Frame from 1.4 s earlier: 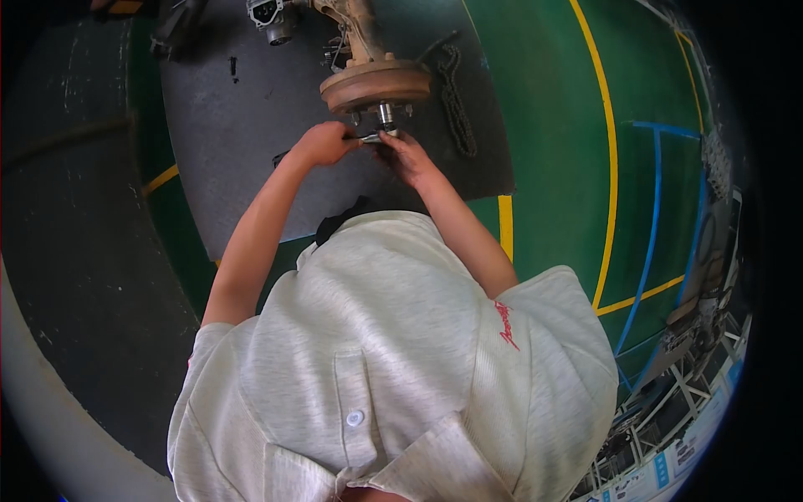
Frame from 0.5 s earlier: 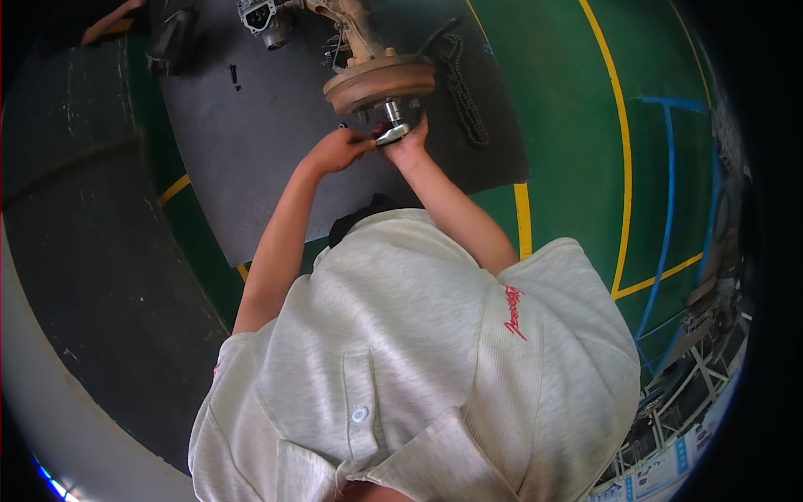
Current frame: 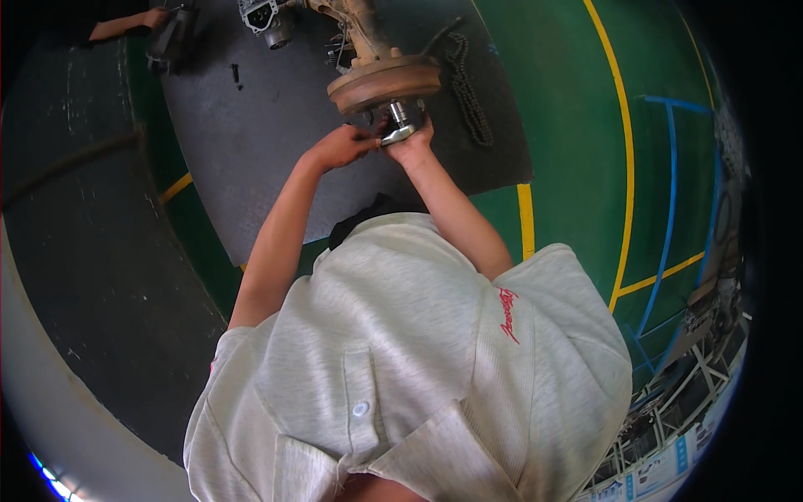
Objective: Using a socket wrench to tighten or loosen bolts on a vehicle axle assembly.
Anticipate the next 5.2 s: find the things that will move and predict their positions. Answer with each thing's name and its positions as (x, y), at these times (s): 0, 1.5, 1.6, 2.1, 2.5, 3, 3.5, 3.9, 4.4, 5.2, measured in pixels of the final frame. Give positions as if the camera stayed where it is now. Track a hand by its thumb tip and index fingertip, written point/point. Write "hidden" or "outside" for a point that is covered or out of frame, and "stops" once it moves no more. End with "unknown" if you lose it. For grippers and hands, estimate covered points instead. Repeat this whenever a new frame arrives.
ratchet socket wrench with black handle: (374, 144) (353, 142) (351, 141) (357, 130) (355, 134) (359, 124) (372, 114) (449, 108) (395, 117) (434, 102)
left hand: (380, 143)/(373, 151) (403, 142)/(374, 140) (402, 140)/(372, 139) (404, 136)/(374, 131) (399, 132)/(375, 128) (353, 141)/(340, 128) (388, 99)/(383, 96) (384, 96)/(413, 98) (325, 262)/(331, 259) (335, 238)/(341, 235)
right hand: (424, 112)/(391, 104) (404, 118)/(403, 129) (402, 117)/(401, 126) (403, 123)/(403, 124) (407, 117)/(404, 117) (411, 109)/(404, 111) (405, 123)/(411, 102) (449, 89)/(456, 83) (392, 122)/(406, 103) (451, 89)/(457, 91)

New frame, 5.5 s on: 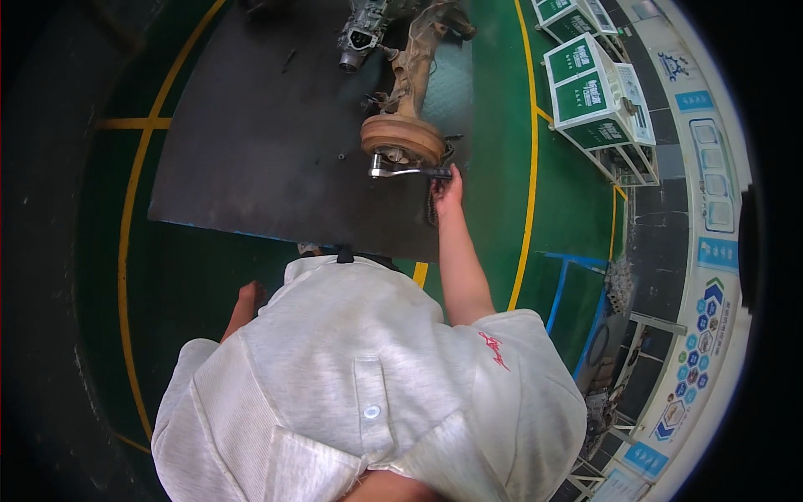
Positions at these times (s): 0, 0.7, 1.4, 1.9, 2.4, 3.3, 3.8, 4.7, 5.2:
ratchet socket wrench with black handle: (413, 172) (403, 161) (418, 173) (433, 165) (417, 188) (402, 179) (393, 160) (406, 175) (430, 156)
rusty brake drum: (403, 139) (390, 136) (385, 135) (392, 133) (376, 134) (381, 134) (383, 129) (388, 134) (391, 131)
left hand: (264, 288)/(262, 287) (254, 261)/(254, 261) (256, 262)/(252, 260) (262, 252)/(258, 250) (257, 251)/(256, 247) (253, 260)/(252, 261) (257, 266)/(257, 264) stops
right hand: (449, 165)/(444, 168) (432, 150)/(437, 156) (460, 173)/(458, 183) (466, 156)/(469, 165) (446, 192)/(440, 199) (440, 173)/(437, 187) (422, 148)/(430, 156) (440, 177)/(432, 186) (462, 137)/(468, 146)

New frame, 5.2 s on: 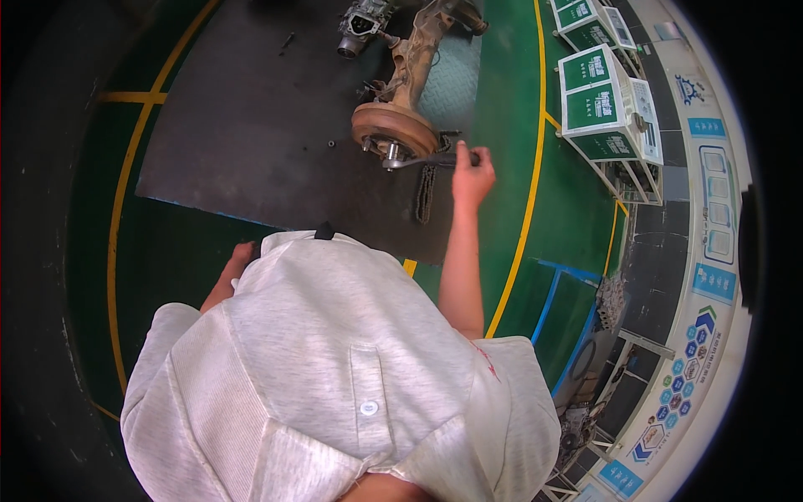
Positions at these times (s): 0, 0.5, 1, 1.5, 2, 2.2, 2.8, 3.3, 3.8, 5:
ratchet socket wrench with black handle: (429, 159) (434, 179) (429, 179) (416, 176) (396, 174) (399, 158) (402, 158) (421, 182) (424, 156) (382, 156)
left hand: (254, 246)/(256, 245) (256, 229)/(257, 234) stops
right hand: (464, 144)/(470, 154) (482, 183)/(475, 189) (458, 169)/(461, 178) (454, 173)/(453, 182) (439, 178)/(433, 186) (433, 149)/(439, 162) (446, 149)/(444, 152) (458, 187)/(451, 196) (431, 138)/(447, 144) (381, 150)/(399, 147)

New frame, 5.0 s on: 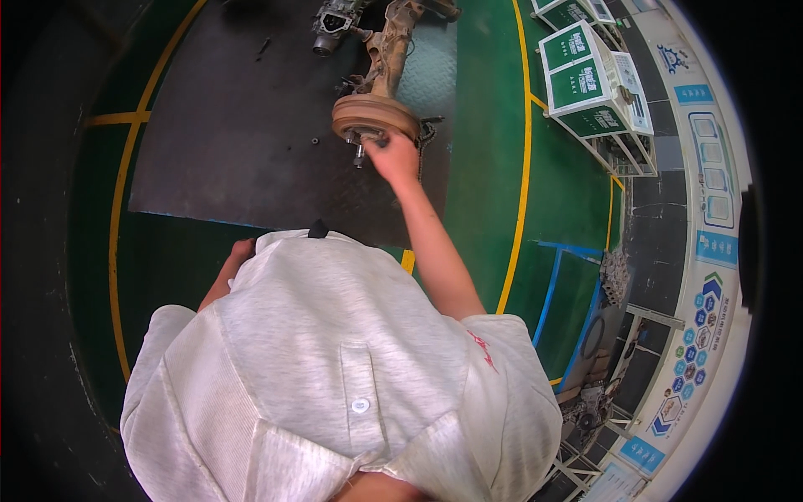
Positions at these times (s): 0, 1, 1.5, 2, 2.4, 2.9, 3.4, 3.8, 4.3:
ratchet socket wrench with black handle: (369, 148) (399, 168) (402, 148) (420, 180) (415, 161) (404, 166) (387, 158) (388, 148) (404, 170)
rusty brake drum: (375, 118) (382, 128) (382, 122) (384, 127) (379, 123) (381, 125) (378, 124) (381, 122) (390, 132)
left hand: (255, 241)/(255, 242) (247, 256)/(248, 255) (254, 245)/(255, 245) (252, 242)/(252, 245) (254, 241)/(252, 245) (258, 240)/(258, 244) (236, 234)/(223, 232) (276, 187)/(261, 171) (283, 173)/(262, 164)
right hand: (367, 142)/(385, 137) (435, 164)/(435, 169) (438, 130)/(439, 134) (449, 184)/(446, 191) (438, 146)/(447, 150) (437, 156)/(441, 163) (422, 149)/(428, 157) (419, 133)/(424, 139) (454, 162)/(447, 168)

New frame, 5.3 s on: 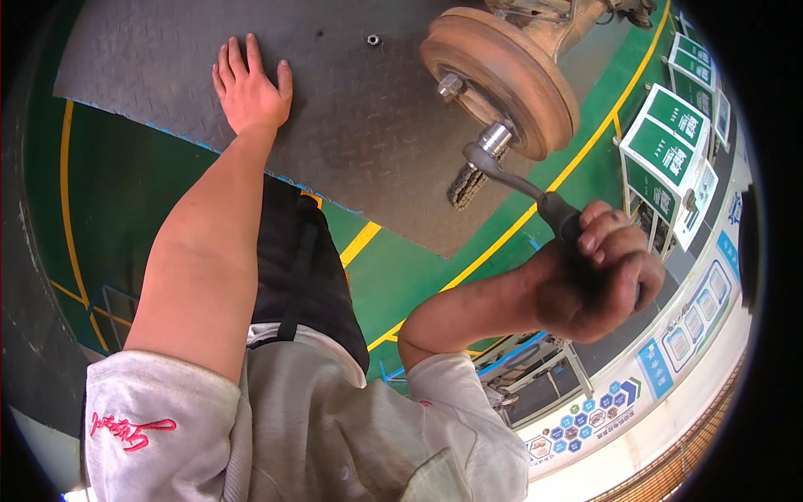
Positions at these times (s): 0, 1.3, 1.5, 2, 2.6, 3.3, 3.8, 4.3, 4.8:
ratchet socket wrench with black handle: (533, 193) (471, 138) (484, 147) (529, 194) (515, 180) (519, 187) (456, 125) (476, 158) (506, 170)
rusty brake drum: (501, 83) (496, 83) (502, 85) (510, 84) (488, 100) (515, 96) (531, 114) (510, 94) (499, 97)
right hand: (632, 282)/(615, 278) (507, 123)/(516, 146) (559, 200)/(550, 202) (603, 265)/(590, 261) (640, 319)/(599, 295) (589, 239)/(575, 245) (452, 73)/(447, 75) (537, 202)/(523, 213) (558, 232)/(554, 203)

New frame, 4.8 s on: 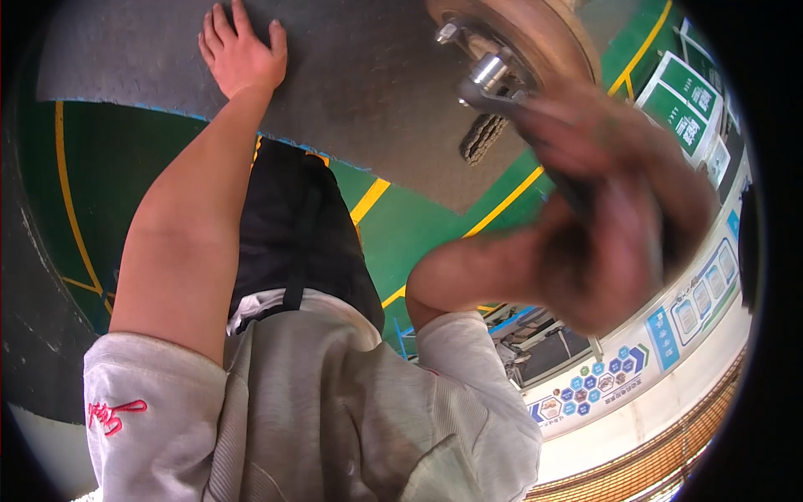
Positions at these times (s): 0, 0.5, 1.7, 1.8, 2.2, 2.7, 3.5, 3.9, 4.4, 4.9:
ratchet socket wrench with black handle: (533, 125) (552, 152) (476, 115) (487, 111) (503, 104) (514, 134) (563, 135) (541, 131) (505, 142) (520, 145)
right hand: (593, 202)/(584, 167) (647, 284)/(626, 257) (578, 154)/(550, 170) (589, 153)/(559, 169) (628, 149)/(597, 162) (643, 205)/(609, 220) (699, 228)/(680, 227) (668, 245)/(634, 239) (621, 317)/(582, 306) (611, 258)/(588, 248)

